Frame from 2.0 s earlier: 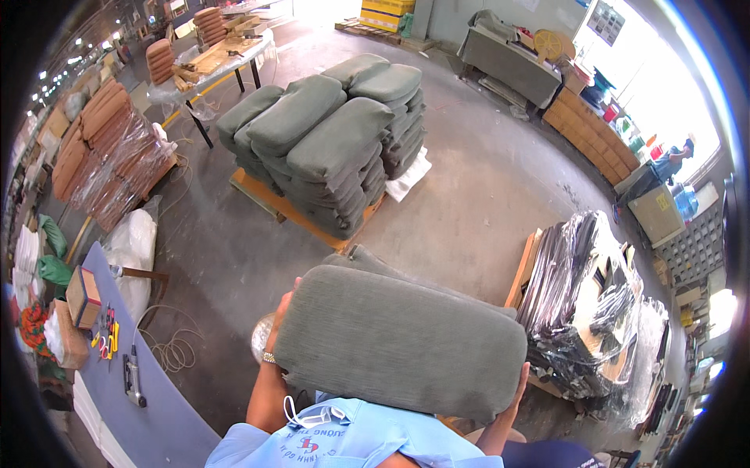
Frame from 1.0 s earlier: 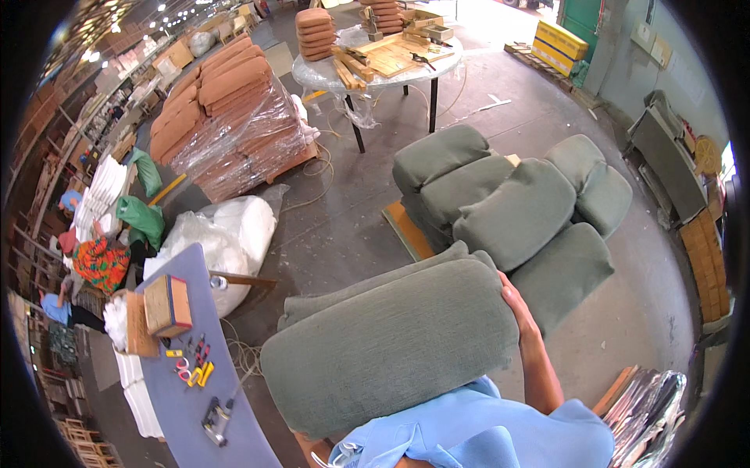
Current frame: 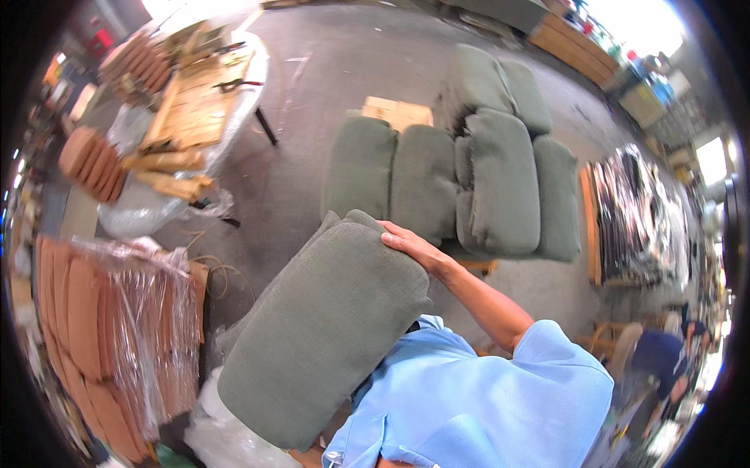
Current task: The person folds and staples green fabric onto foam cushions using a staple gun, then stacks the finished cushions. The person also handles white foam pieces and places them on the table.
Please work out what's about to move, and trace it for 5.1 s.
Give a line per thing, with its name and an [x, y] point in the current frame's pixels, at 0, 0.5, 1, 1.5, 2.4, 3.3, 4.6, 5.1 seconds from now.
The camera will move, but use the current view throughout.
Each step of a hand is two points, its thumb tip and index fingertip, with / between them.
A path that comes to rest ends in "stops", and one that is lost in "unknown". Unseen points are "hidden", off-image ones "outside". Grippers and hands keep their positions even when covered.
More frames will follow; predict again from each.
stack of green cushions: [322, 328] [346, 252] [389, 235] [399, 242] [388, 244] [395, 245] [407, 243] [390, 224]
left hand: [251, 348]/[261, 337] [261, 240]/[273, 243] [304, 204]/[318, 217] [322, 186]/[317, 193] [352, 173]/[351, 170] [393, 185]/[387, 178] [339, 156]/[329, 149] [332, 157]/[325, 151]
right hand: [382, 238]/[369, 228] [452, 190]/[446, 192] [453, 207]/[478, 203] [466, 195]/[485, 205] [413, 260]/[418, 275] [409, 252]/[399, 264] [412, 250]/[403, 262] [396, 225]/[407, 250]

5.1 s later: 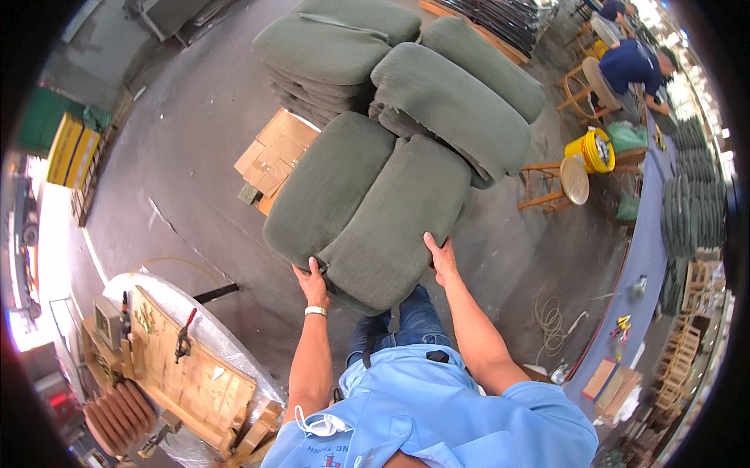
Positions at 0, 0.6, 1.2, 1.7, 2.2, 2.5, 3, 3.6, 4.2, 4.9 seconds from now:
stack of green cushions: [393, 222] [374, 207] stops
left hand: [312, 257]/[294, 257] [399, 339]/[399, 240] unknown
right hand: [425, 234]/[441, 230] [422, 301]/[425, 298] [509, 370]/[505, 369] [453, 340]/[447, 337] [448, 336]/[440, 335] [445, 374]/[441, 371] [449, 384]/[444, 379] [468, 417]/[465, 414] [525, 428]/[524, 427] [546, 390]/[546, 384]

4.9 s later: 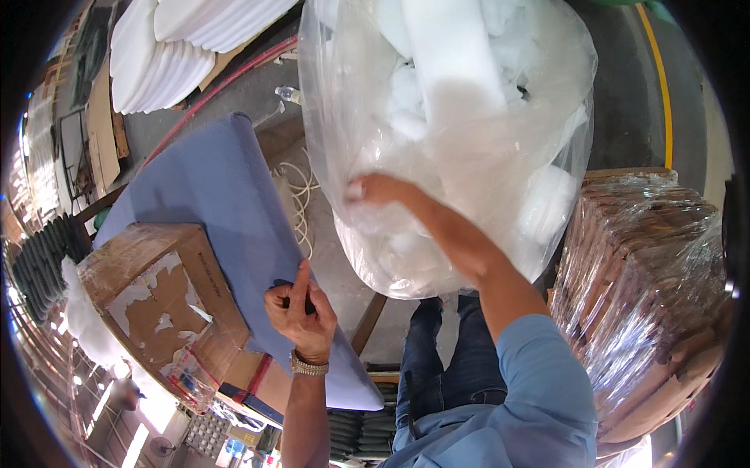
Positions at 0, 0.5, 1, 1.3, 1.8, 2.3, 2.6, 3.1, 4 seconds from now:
white foam sheet: [451, 58] [456, 68] [469, 62] [625, 94] [724, 227] outside outside outside outside
left hand: [308, 290]/[301, 267] [307, 292]/[299, 270] [314, 283]/[308, 260] [312, 270]/[309, 249] [308, 248]/[303, 232] [433, 407]/[437, 366] [370, 423]/[372, 413] [326, 465]/[315, 464] [335, 420]/[337, 409]
right hand: [356, 203]/[349, 186] [431, 150]/[428, 128] [469, 172]/[472, 160] [654, 175]/[641, 167] unknown

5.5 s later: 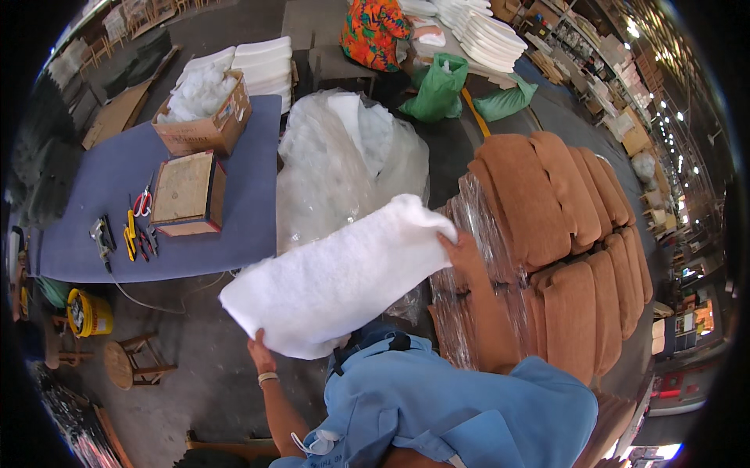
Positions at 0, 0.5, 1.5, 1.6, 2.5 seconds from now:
white foam sheet: [337, 278] [383, 274] [342, 342] [304, 355] [123, 407]
left hand: [262, 330]/[258, 323] [266, 312]/[248, 303] [280, 382]/[274, 382] [250, 404]/[254, 400] [128, 454]/[139, 449]
right hand: [439, 237]/[439, 231] [494, 261]/[492, 253] [423, 297]/[421, 291] [392, 298]/[391, 290] [111, 343]/[115, 337]

